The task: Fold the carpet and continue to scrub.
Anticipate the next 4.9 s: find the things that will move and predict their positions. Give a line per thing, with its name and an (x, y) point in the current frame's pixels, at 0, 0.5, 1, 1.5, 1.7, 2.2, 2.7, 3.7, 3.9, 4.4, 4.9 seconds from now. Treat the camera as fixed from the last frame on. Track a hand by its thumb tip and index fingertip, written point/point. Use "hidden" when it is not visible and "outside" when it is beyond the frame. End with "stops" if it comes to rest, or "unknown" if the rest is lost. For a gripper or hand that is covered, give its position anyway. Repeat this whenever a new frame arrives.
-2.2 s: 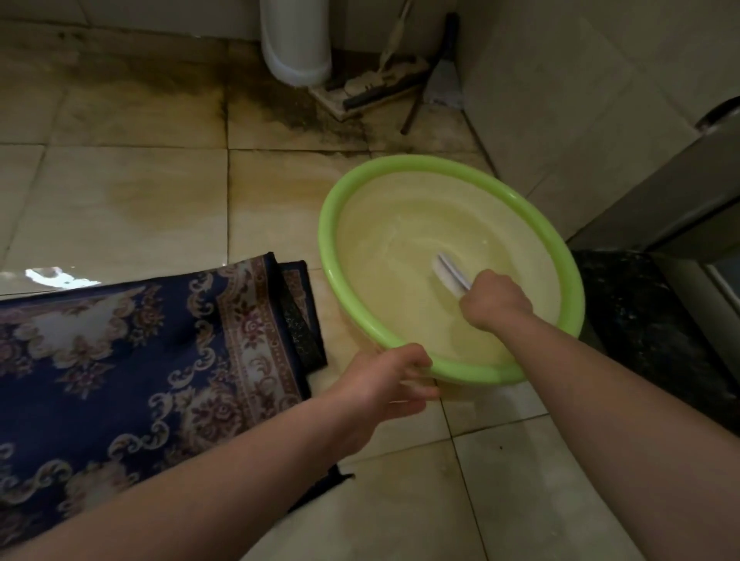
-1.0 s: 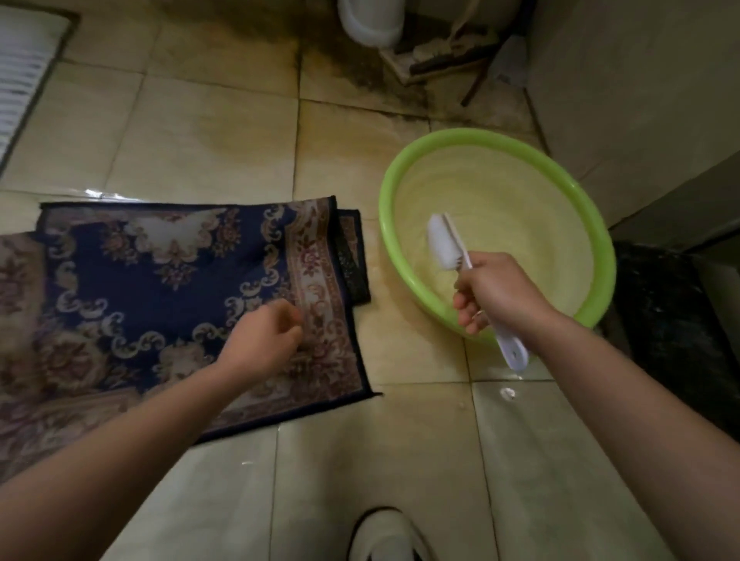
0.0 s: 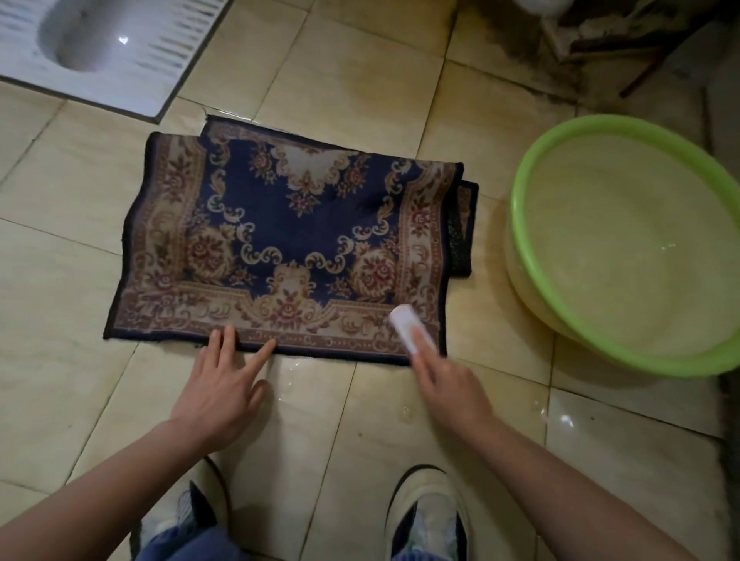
white scrub brush: (414, 333) (360, 364) (407, 297) (363, 324) (341, 348) (449, 313) (350, 353) (421, 318) (395, 356) (361, 357) (422, 289)
left hand: (269, 372)/(268, 327) (260, 371)/(267, 326) (263, 370)/(274, 330) (262, 365)/(275, 328) (261, 363)/(276, 327) (260, 362)/(275, 327) (259, 361)/(274, 326) (256, 362)/(274, 327) (255, 361)/(273, 326) stops
right hand: (415, 351)/(415, 317) (373, 378)/(364, 342) (409, 311)/(415, 281) (366, 338)/(370, 306) (355, 358)/(349, 327) (445, 328)/(453, 299) (349, 376)/(350, 340) (431, 333)/(431, 304) (400, 381)/(396, 345) (374, 366)/(364, 345) (416, 307)/(427, 281)

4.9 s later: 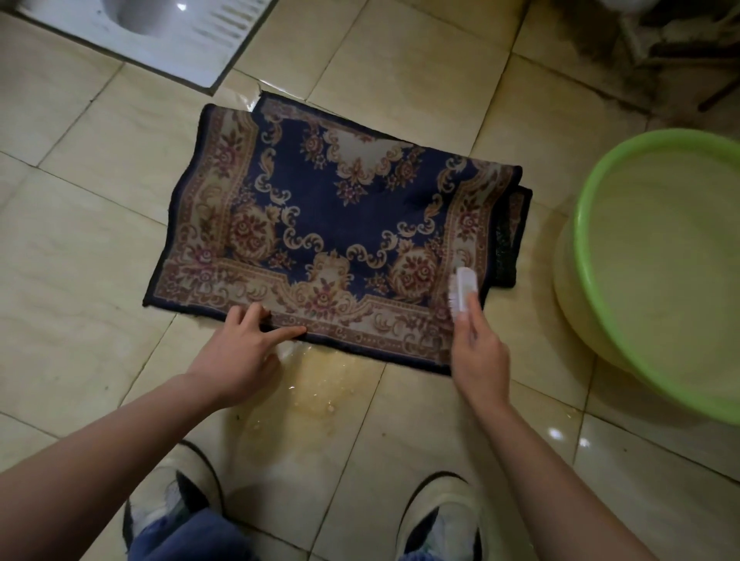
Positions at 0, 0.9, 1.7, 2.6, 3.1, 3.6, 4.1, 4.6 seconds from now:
white scrub brush: (465, 296) (343, 317) (321, 304) (217, 345) (268, 263) (252, 268) (172, 324) (186, 282)
left hand: (283, 346)/(307, 313) (242, 325)/(219, 293) (215, 334)/(215, 302) (174, 323)/(177, 298) (160, 322)/(177, 288) (158, 328)/(177, 288) (139, 324)/(159, 288) (133, 323)/(152, 291)
right hand: (457, 314)/(470, 287) (347, 339)/(348, 303) (323, 321)/(327, 287) (228, 357)/(224, 323) (274, 277)/(278, 247) (254, 285)/(264, 255) (182, 340)/(181, 308) (200, 293)/(197, 266)

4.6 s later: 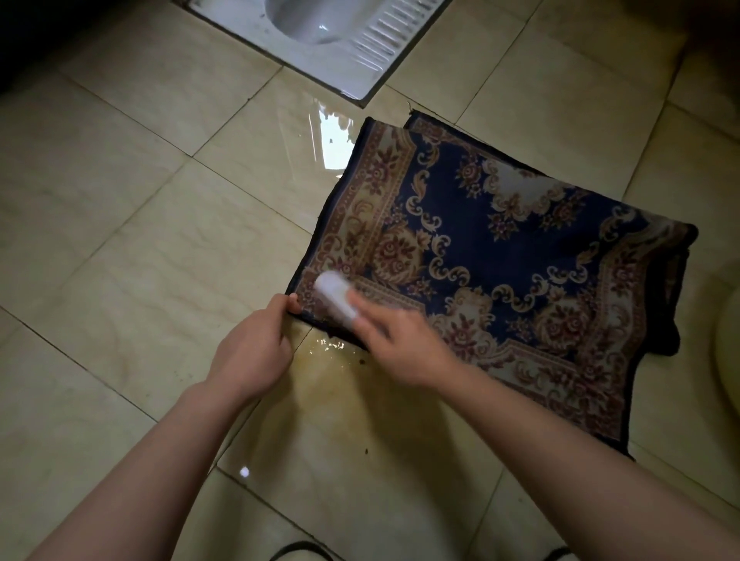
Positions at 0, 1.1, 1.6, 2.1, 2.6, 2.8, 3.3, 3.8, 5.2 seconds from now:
white scrub brush: (339, 298) (373, 312) (399, 304) (532, 315) (472, 319) (390, 347) (433, 271) (408, 276) (590, 355)
left hand: (276, 333)/(295, 301) (282, 325)/(294, 300) (302, 328)/(301, 302) (349, 330)/(313, 290) (333, 331)/(312, 285) (316, 331)/(310, 282) (284, 332)/(306, 290) (278, 335)/(293, 295) (388, 388)/(381, 342)
right hand: (356, 313)/(348, 283) (389, 322)/(382, 293) (407, 323)/(409, 287) (533, 337)/(542, 303) (472, 342)/(485, 304) (405, 364)/(399, 327) (437, 294)/(444, 263) (405, 301)/(414, 266) (584, 374)/(596, 345)

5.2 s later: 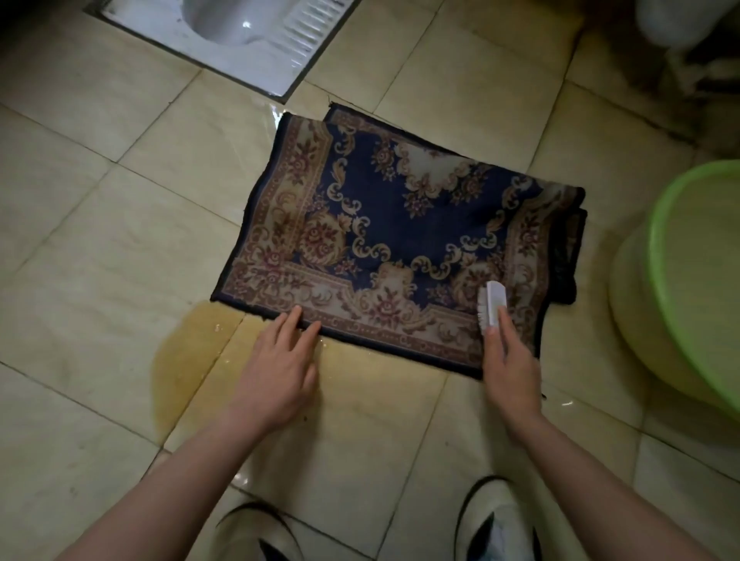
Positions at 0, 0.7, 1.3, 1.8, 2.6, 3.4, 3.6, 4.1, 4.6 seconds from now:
white scrub brush: (494, 309) (392, 342) (543, 331) (510, 351) (505, 317) (419, 277) (341, 324) (281, 318) (287, 278)
left hand: (316, 357)/(313, 319) (317, 337)/(322, 307) (318, 346)/(320, 310) (316, 350)/(321, 309) (309, 347)/(323, 309) (254, 311)/(242, 280) (248, 311)/(230, 298) (231, 307)/(225, 275) (213, 314)/(225, 279)
right hand: (488, 325)/(500, 300) (404, 359)/(403, 326) (540, 344)/(551, 321) (513, 362)/(509, 345) (498, 326)/(507, 307) (424, 290)/(432, 263) (346, 342)/(348, 309) (292, 330)/(290, 304) (299, 289)/(297, 264)

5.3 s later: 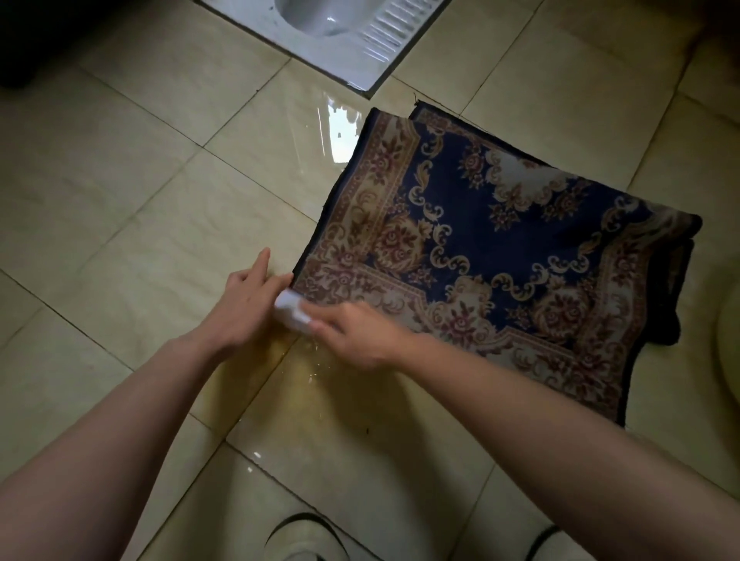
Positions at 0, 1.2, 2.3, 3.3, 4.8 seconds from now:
white scrub brush: (297, 311) (374, 272) (471, 345) (547, 367) (545, 443)
left hand: (287, 270)/(283, 258) (310, 277)/(307, 257) (398, 335)/(388, 305) (403, 337)/(390, 317) (407, 340)/(393, 309)
right hand: (310, 317)/(298, 295) (387, 282)/(383, 257) (478, 371)/(476, 333) (563, 390)/(559, 352) (566, 475)/(545, 421)

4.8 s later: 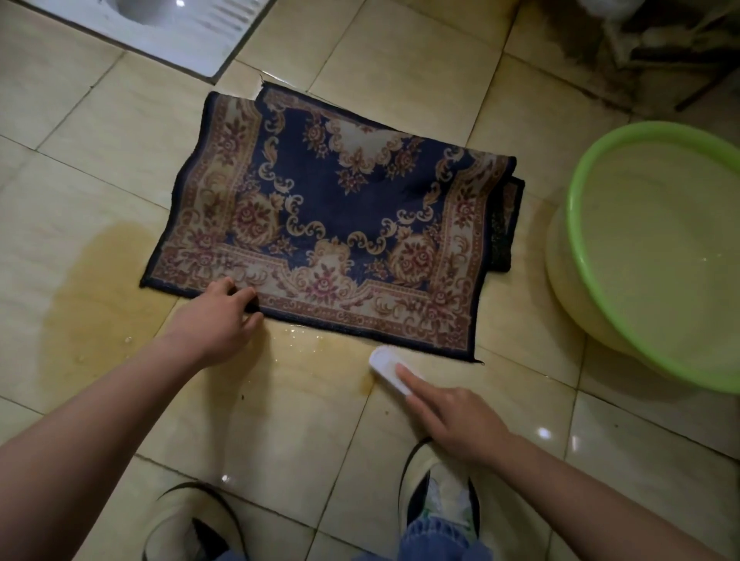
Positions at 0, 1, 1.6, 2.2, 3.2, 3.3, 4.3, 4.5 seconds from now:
white scrub brush: (394, 371) (408, 283) (276, 329) (323, 244) (173, 303) (206, 246) (318, 199) (503, 153)
left hand: (266, 306)/(256, 281) (262, 310)/(253, 278) (242, 300)/(246, 279) (161, 293)/(154, 275) (127, 314)/(145, 267) (126, 318)/(139, 265) (238, 238)/(247, 193) (378, 197)/(395, 166)
right hand: (409, 393)/(397, 354) (406, 297)/(418, 271) (289, 341)/(283, 310) (323, 260)/(333, 234) (185, 313)/(185, 290) (217, 253)/(218, 233) (325, 217)/(320, 176) (496, 172)/(508, 128)

